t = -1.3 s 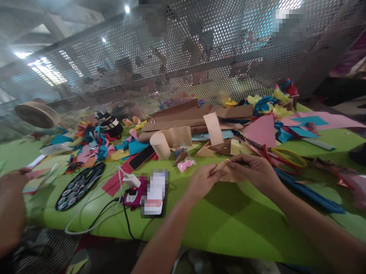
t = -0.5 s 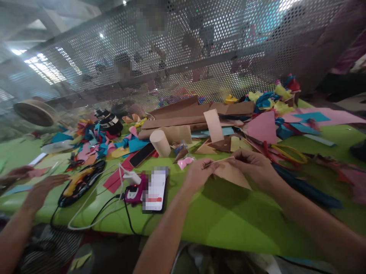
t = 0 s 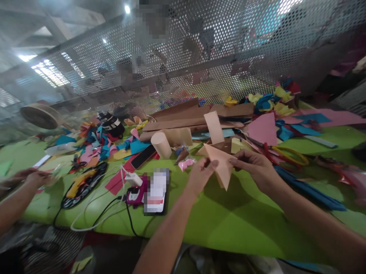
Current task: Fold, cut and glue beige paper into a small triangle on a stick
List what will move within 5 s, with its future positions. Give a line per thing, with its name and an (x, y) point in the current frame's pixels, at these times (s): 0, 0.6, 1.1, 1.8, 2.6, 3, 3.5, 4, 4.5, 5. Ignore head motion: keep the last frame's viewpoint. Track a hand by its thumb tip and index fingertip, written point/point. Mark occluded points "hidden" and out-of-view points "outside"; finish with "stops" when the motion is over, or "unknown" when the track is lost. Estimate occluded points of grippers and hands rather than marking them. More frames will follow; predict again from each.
folded beige paper: (221, 164) (219, 166) (219, 166) (220, 155) (220, 157) (216, 161) (233, 183) (235, 184) (227, 179) (224, 174)
left hand: (219, 159)/(216, 165) (218, 163)/(220, 168) (218, 164)/(217, 160) (206, 154)/(213, 154) (215, 156)/(220, 161) (211, 159)/(207, 171) (224, 167)/(225, 175) (225, 168)/(223, 173) (225, 164)/(219, 173) (221, 160)/(217, 166)
right hand: (229, 160)/(233, 164) (227, 164)/(227, 161) (229, 161)/(226, 159) (226, 161)/(233, 167) (218, 171)/(220, 170) (221, 167)/(227, 169) (227, 161)/(229, 165) (227, 156)/(235, 165) (257, 142)/(253, 139) outside

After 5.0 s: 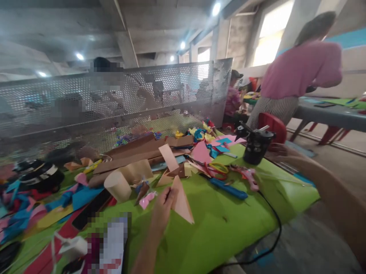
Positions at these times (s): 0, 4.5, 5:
black drink tumbler: (257, 146) hidden (262, 153)

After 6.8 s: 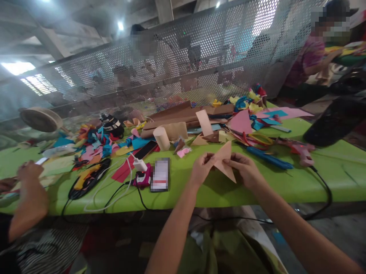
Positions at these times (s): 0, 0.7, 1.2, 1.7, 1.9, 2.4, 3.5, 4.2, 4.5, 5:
folded beige paper: (224, 161) (230, 166) (234, 165) (225, 156) (225, 156) (228, 160) (231, 163) (218, 156) (228, 159) (221, 160)
left hand: (218, 157)/(216, 159) (214, 161)/(217, 160) (223, 166)/(229, 159) (221, 160)/(222, 167) (220, 161)/(221, 169) (222, 164)/(224, 168) (221, 163)/(222, 169) (213, 157)/(215, 163) (221, 162)/(221, 166) (220, 160)/(215, 165)
right hand: (223, 161)/(224, 161) (232, 162)/(232, 161) (232, 162)/(230, 161) (229, 159)/(227, 160) (229, 159)/(227, 161) (231, 158)/(226, 158) (237, 155)/(234, 157) (223, 163)/(224, 168) (226, 164)/(225, 161) (231, 159)/(223, 155)

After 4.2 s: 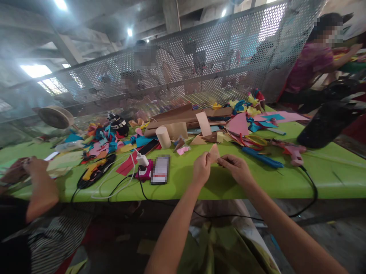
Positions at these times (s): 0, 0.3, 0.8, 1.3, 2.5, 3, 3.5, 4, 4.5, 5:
folded beige paper: (214, 154) (223, 157) (216, 157) (214, 157) (209, 153) (209, 153) stops
scissors with red and yellow handles: (253, 142) (253, 142) (253, 142) (253, 142) hidden (272, 128) (255, 165) (252, 167) stops
left hand: (209, 155)/(212, 161) (216, 160)/(217, 164) (215, 157)/(212, 162) (217, 158)/(214, 164) (211, 155)/(210, 160) (213, 154)/(211, 159) stops
right hand: (217, 160)/(219, 165) (220, 160)/(220, 159) (225, 156)/(219, 153) (222, 158)/(223, 163) unknown

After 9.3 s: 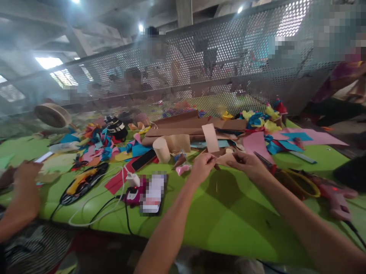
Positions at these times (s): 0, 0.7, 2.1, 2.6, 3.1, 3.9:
folded beige paper: (225, 159) (229, 161) (229, 164) (231, 169) (220, 161) (228, 157)
left hand: (217, 160)/(218, 165) (222, 168)/(220, 174) (222, 165)/(224, 166) (225, 169)/(227, 170) (214, 161)/(221, 163) (197, 159)/(198, 158)

